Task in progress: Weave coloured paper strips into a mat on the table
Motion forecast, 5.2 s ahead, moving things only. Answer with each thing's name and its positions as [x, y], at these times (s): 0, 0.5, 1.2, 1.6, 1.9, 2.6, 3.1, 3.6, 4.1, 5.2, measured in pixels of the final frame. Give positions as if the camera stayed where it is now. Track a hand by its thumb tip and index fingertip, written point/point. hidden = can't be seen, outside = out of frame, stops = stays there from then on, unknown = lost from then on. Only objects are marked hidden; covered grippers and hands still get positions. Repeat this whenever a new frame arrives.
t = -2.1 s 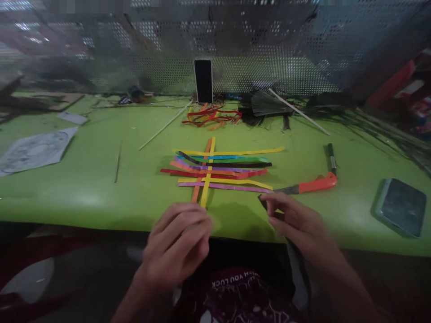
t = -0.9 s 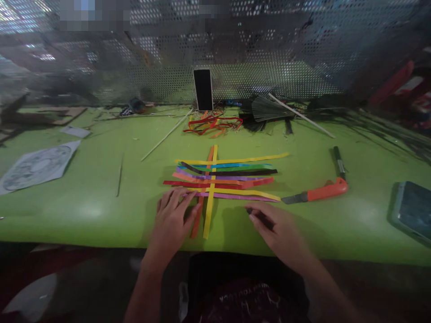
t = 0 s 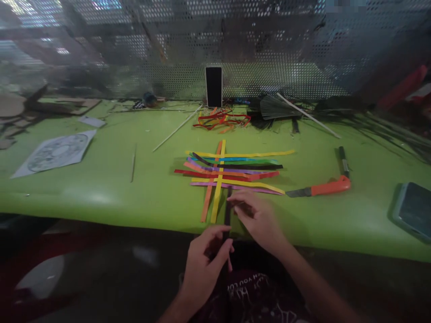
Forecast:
black paper strip: [227, 224] [233, 227] [244, 235] [243, 231] [243, 230] [245, 229] [242, 228] stops
left hand: [228, 238]/[231, 232] [235, 244]/[240, 246] [202, 203]/[209, 201] [212, 194]/[218, 190] [223, 194]/[225, 184] [221, 195]/[226, 187] [222, 195]/[225, 186] [221, 194]/[226, 186] [222, 193]/[228, 188] [225, 191]/[229, 180]
right hand: [237, 208]/[228, 204] [239, 214]/[235, 204] [240, 216]/[226, 212] [234, 210]/[234, 215] [236, 208]/[241, 220] [237, 207]/[242, 218] [234, 210]/[239, 220] [235, 202]/[234, 208] [237, 199]/[232, 197] [236, 195]/[236, 203]

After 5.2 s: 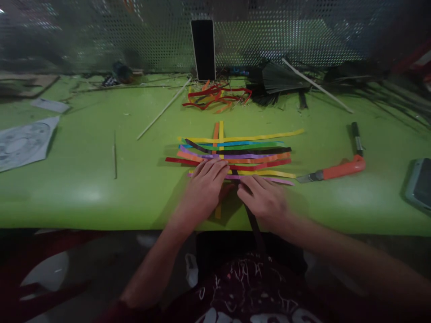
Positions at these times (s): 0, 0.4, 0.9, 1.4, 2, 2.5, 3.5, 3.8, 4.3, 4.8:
black paper strip: [251, 218] [249, 217] [250, 218] [251, 218] [246, 215] [244, 205] [244, 204] [248, 213] stops
left hand: [228, 181]/[232, 168] [227, 179]/[231, 167] [224, 179]/[231, 169] [222, 178]/[231, 169] [228, 179]/[231, 168] [228, 179]/[231, 167] [227, 178]/[231, 170] [223, 163]/[227, 162] [222, 163]/[228, 157] [225, 164]/[228, 157]
right hand: [242, 186]/[242, 193] [240, 184]/[239, 191] [238, 186]/[238, 194] [233, 187]/[235, 193] [242, 191]/[237, 184] [242, 195]/[237, 191] [240, 196]/[236, 191] [237, 180]/[232, 173] [235, 178]/[231, 163] [238, 178]/[236, 164]

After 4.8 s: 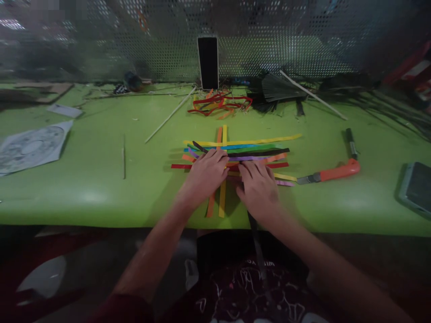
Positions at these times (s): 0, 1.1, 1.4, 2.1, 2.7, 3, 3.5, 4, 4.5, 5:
black paper strip: [251, 214] [249, 212] [248, 209] [244, 193] [243, 191] [242, 190] [242, 190] [241, 189] [244, 205] [242, 202]
left hand: [227, 166]/[230, 160] [225, 164]/[233, 156] [226, 163]/[234, 158] [223, 166]/[234, 156] [223, 164]/[231, 159] [224, 163]/[231, 159] [227, 155]/[232, 154] [226, 158]/[232, 157] stops
right hand: [239, 180]/[237, 166] [238, 176]/[236, 169] [238, 172]/[236, 170] [241, 211]/[238, 196] [240, 206]/[238, 193] [240, 207]/[237, 193] [240, 205]/[237, 191] [241, 203]/[237, 190] [236, 178]/[235, 165] [240, 173]/[233, 163]

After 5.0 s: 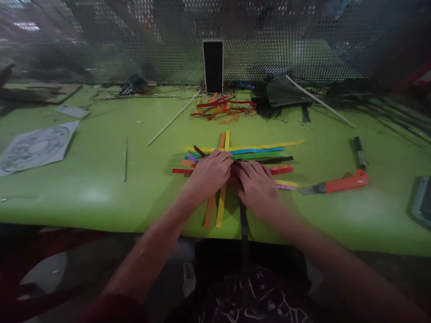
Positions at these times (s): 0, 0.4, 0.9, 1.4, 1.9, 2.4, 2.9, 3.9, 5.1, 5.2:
black paper strip: [243, 210] [242, 208] [244, 206] [242, 206] [242, 205] [241, 205] [239, 200] [238, 198] [239, 203] [240, 202]
left hand: [229, 166]/[234, 164] [229, 165]/[234, 164] [228, 165]/[234, 162] [230, 165]/[235, 161] [228, 165]/[235, 160] [229, 165]/[235, 160] [230, 158]/[234, 159] [230, 159]/[237, 150] stops
right hand: [242, 180]/[234, 169] [242, 179]/[237, 169] [240, 176]/[232, 168] [238, 180]/[237, 170] [237, 178]/[235, 167] [231, 180]/[235, 166] [234, 229]/[235, 204] [236, 228]/[235, 207] [228, 208]/[231, 184] [228, 206]/[231, 182]

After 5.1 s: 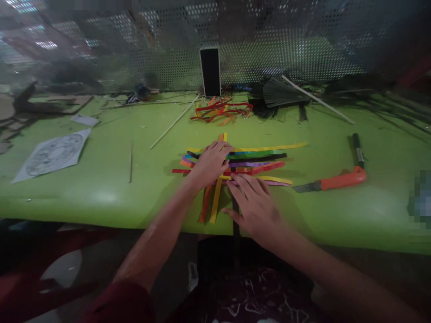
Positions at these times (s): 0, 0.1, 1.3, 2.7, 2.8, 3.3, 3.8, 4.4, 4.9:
black paper strip: [235, 201] [235, 201] [239, 198] [236, 193] [235, 192] [232, 191] [230, 186] [227, 183] [227, 180]
right hand: [224, 206]/[228, 183] [224, 205]/[228, 182] [236, 162]/[232, 157] [232, 215]/[231, 199] [229, 214]/[228, 196] [231, 221]/[227, 202] [227, 210]/[224, 197] [227, 217]/[224, 202] [224, 211]/[222, 197]

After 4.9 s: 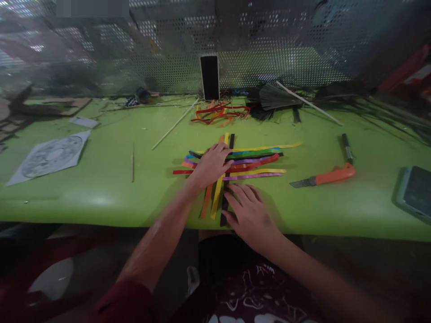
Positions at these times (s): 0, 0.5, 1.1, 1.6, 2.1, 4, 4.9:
left hand: [231, 160]/[233, 153] [221, 173]/[227, 165] [220, 195]/[222, 185] [210, 195]/[219, 190] [216, 198]/[223, 192] [190, 209]/[200, 208] [194, 206]/[199, 203]
right hand: [226, 207]/[223, 194] [247, 171]/[239, 164] [234, 147]/[229, 145] [234, 151]/[228, 145] [239, 166]/[232, 155] [359, 184]/[350, 178] [327, 110]/[311, 113]

